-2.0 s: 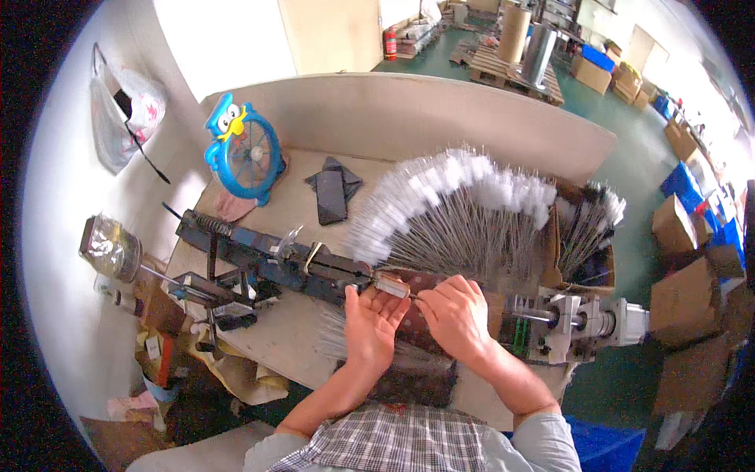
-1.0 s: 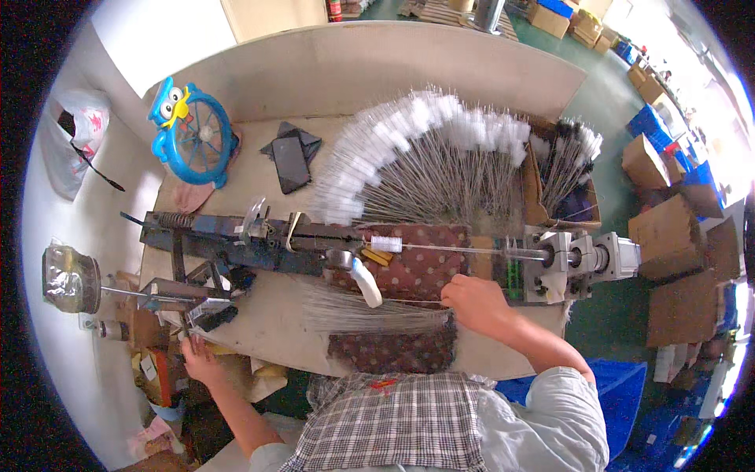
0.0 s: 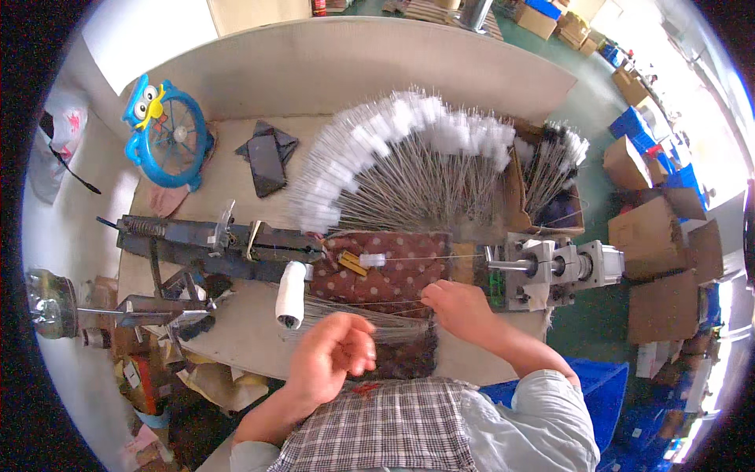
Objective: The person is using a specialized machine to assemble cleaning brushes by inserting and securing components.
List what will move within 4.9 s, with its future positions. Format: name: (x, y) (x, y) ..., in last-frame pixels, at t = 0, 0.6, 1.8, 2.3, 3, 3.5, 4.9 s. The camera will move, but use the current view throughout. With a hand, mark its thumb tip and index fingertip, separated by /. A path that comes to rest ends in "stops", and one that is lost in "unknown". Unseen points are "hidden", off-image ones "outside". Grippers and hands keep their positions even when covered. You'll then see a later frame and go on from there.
white lever handle: (290, 296) (290, 296) (290, 296) (290, 296) (337, 296) (326, 295) (326, 294)
small brass comb tool: (352, 264) (352, 264) (352, 264) (352, 264) (352, 264) hidden (414, 267)
wire brush stem: (383, 302) hidden (440, 239) (424, 269) (402, 271) (409, 272) (409, 272)
left hand: (335, 313)/(365, 332) (463, 258)/(470, 245) (386, 327)/(388, 319) (331, 313)/(335, 309) (345, 288)/(345, 285) (327, 298)/(315, 292) (388, 267)/(392, 268)
right hand: (434, 304)/(430, 301) (432, 319)/(423, 310) (474, 262)/(472, 254) (339, 261)/(338, 257) (366, 266)/(355, 259) (359, 285)/(358, 269) (427, 270)/(423, 259)

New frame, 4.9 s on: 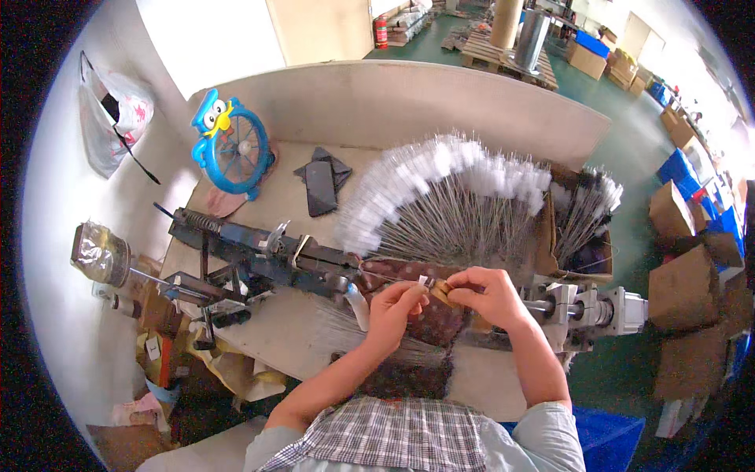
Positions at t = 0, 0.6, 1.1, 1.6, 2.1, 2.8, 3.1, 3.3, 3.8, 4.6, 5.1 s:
small brass comb tool: (440, 293) (394, 273) hidden hidden hidden hidden hidden hidden hidden (383, 288) (383, 288)
wire brush stem: (413, 283) hidden hidden hidden hidden hidden hidden hidden (414, 295) (434, 289) (434, 289)
tuft of white bristles: (423, 282) (368, 275) (363, 273) (367, 272) (362, 281) (364, 277) (364, 277) (363, 277) (384, 282) stops
left hand: (417, 291)/(422, 292) (376, 282)/(385, 288) (353, 276)/(376, 276) (376, 280)/(380, 279) (375, 280)/(378, 281) (380, 282)/(381, 278) (379, 282)/(379, 281) (381, 283)/(381, 282) (343, 278)/(376, 273) (278, 322)/(285, 318) (202, 333)/(214, 332)
right hand: (451, 297)/(450, 287) (394, 274)/(394, 266) (376, 285)/(380, 265) (400, 288)/(396, 275) (394, 290)/(392, 270) (396, 289)/(392, 272) (397, 290)/(393, 275) (398, 290)/(395, 276) (415, 291)/(415, 278) (441, 351)/(442, 346) (458, 347)/(458, 346)

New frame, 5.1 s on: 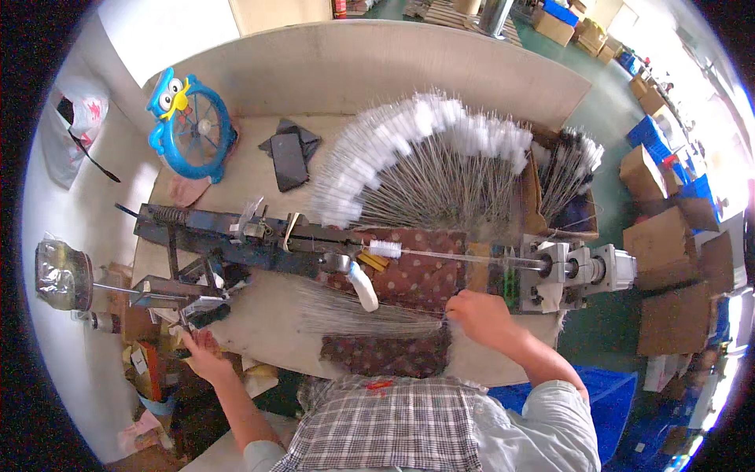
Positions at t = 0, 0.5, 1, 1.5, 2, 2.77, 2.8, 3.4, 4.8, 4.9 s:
white lever handle: (362, 287) (362, 289) (359, 285) (359, 285) (359, 285) (355, 282) (355, 282) (343, 285) (341, 281) hidden
small brass comb tool: (372, 262) (372, 262) (372, 262) (372, 262) (372, 262) (372, 262) (372, 262) hidden (423, 267) (415, 252)
wire brush stem: (407, 309) (409, 301) (462, 285) (450, 210) (411, 258) (425, 248) (426, 248) (423, 255) stops
tuft of white bristles: hidden hidden hidden hidden hidden hidden hidden hidden (401, 247) (370, 245)
left hand: (183, 335)/(195, 331) (360, 285)/(360, 280) (332, 304)/(367, 326) (464, 259)/(465, 248) (414, 293)/(414, 276) (361, 277)/(353, 288) (360, 277)/(352, 286) (340, 284)/(326, 278) (396, 255)/(403, 256) (373, 254)/(381, 253)
right hand: (453, 314)/(452, 313) (460, 308)/(456, 302) (525, 291)/(518, 277) (509, 242)/(502, 228) (421, 264)/(422, 258) (362, 246)/(361, 239) (364, 245)/(362, 238) (377, 280)/(373, 270) (439, 266)/(434, 252) (432, 253)/(431, 239)

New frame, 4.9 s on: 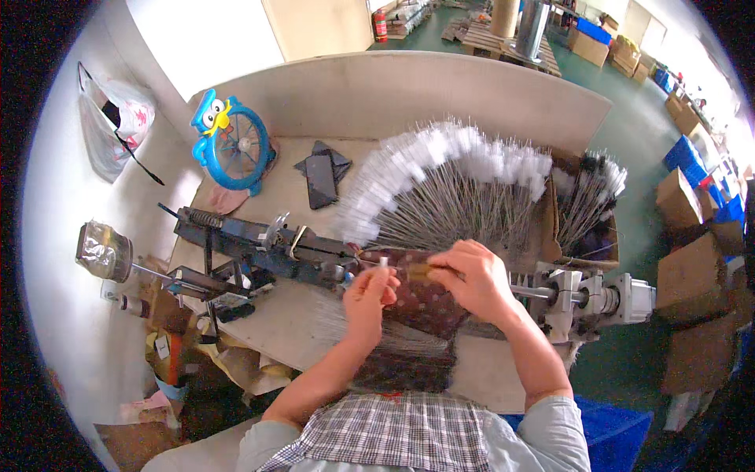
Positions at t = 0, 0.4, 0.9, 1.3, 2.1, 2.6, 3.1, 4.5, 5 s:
white lever handle: (355, 296) (355, 296) (355, 296) (355, 296) (355, 296) (355, 296) (355, 296) (355, 296) (383, 303)
small brass comb tool: (420, 273) (391, 262) hidden hidden hidden hidden hidden (386, 273) (386, 273)
tuft of white bristles: (383, 264) (369, 263) (360, 263) (361, 264) (366, 266) (361, 264) (367, 266) (385, 269) (385, 269)
left hand: (385, 273)/(394, 272) (374, 267)/(382, 274) (348, 266)/(374, 263) (370, 270)/(374, 269) (371, 269)/(377, 270) (379, 269)/(380, 270) (379, 268)/(380, 265) (220, 325)/(231, 324) (394, 291)/(397, 297)
right hand: (436, 274)/(436, 262) (392, 261)/(395, 255) (372, 277)/(379, 256) (386, 278)/(382, 262) (390, 272)/(388, 252) (391, 277)/(387, 261) (405, 276)/(405, 261) (477, 347)/(470, 342) (469, 346)/(467, 340)

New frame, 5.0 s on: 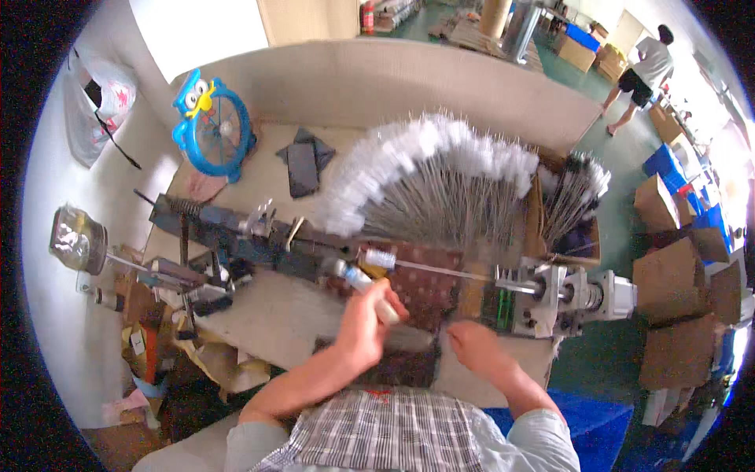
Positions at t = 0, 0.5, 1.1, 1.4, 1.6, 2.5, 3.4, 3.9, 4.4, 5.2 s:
white lever handle: (373, 295) (329, 286) (329, 286) (329, 286) (329, 286) (352, 288) stops
small brass comb tool: (373, 270) (373, 270) (373, 270) (373, 270) (373, 270) (373, 270) (367, 278) (400, 260) (416, 274) (379, 258)
wire brush stem: (429, 268) (429, 268) (428, 220) hidden hidden hidden hidden hidden hidden hidden
wire brush stem: (413, 334) (495, 213) (462, 249) (440, 271) (392, 271) (420, 263) (405, 264) (405, 264) (405, 264) hidden
tuft of white bristles: (380, 258) (380, 258) (393, 202) hidden hidden hidden hidden hidden hidden hidden
tuft of white bristles: hidden hidden hidden hidden hidden hidden (239, 284) (307, 276) (409, 261) (360, 254)
left hand: (381, 283)/(384, 289) (424, 318)/(427, 321) (459, 238)/(458, 236) (410, 268)/(418, 256) (402, 307)/(405, 290) (356, 278)/(358, 283) (234, 286)/(244, 289) (320, 301)/(320, 301) (402, 270)/(408, 270) (349, 253)/(376, 266)
right hand: (454, 339)/(451, 333) (536, 281)/(531, 265) (505, 260)/(502, 248) (456, 279)/(454, 274) (392, 277)/(395, 271) (382, 268)/(379, 262) (378, 286)/(373, 274) (414, 264)/(414, 250) (429, 275)/(425, 262) (379, 254)/(382, 248)

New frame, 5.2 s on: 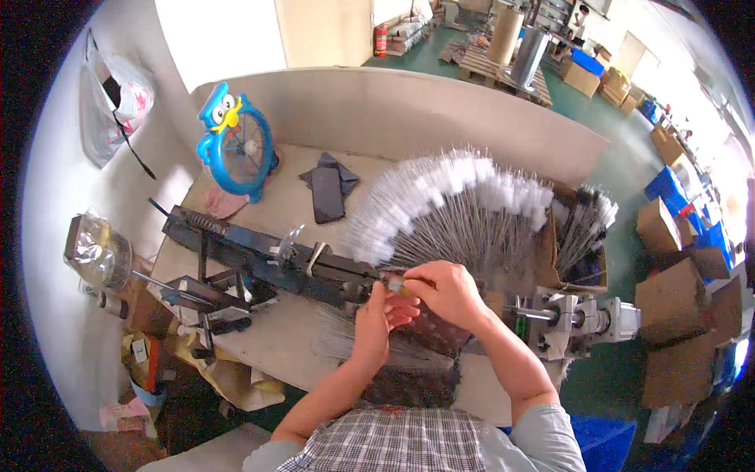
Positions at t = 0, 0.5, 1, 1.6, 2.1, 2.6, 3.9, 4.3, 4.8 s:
white lever handle: (377, 318) (377, 318) (377, 318) (377, 318) (377, 318) (377, 318) (377, 318) (381, 319) (337, 307)
left hand: (379, 282)/(404, 295) (387, 290)/(390, 291) (390, 289)/(392, 287) (383, 290)/(392, 288) (392, 289)/(397, 281) (351, 286)/(388, 279) (204, 335)/(216, 336) (382, 311)/(383, 308) (345, 338)/(376, 359)
right hand: (410, 285)/(411, 279) (408, 296)/(404, 279) (406, 300)/(404, 283) (408, 295)/(412, 273) (412, 298)/(411, 282) (429, 306)/(432, 289) (461, 338)/(460, 333) (458, 348)/(453, 335) (511, 345)/(506, 336)

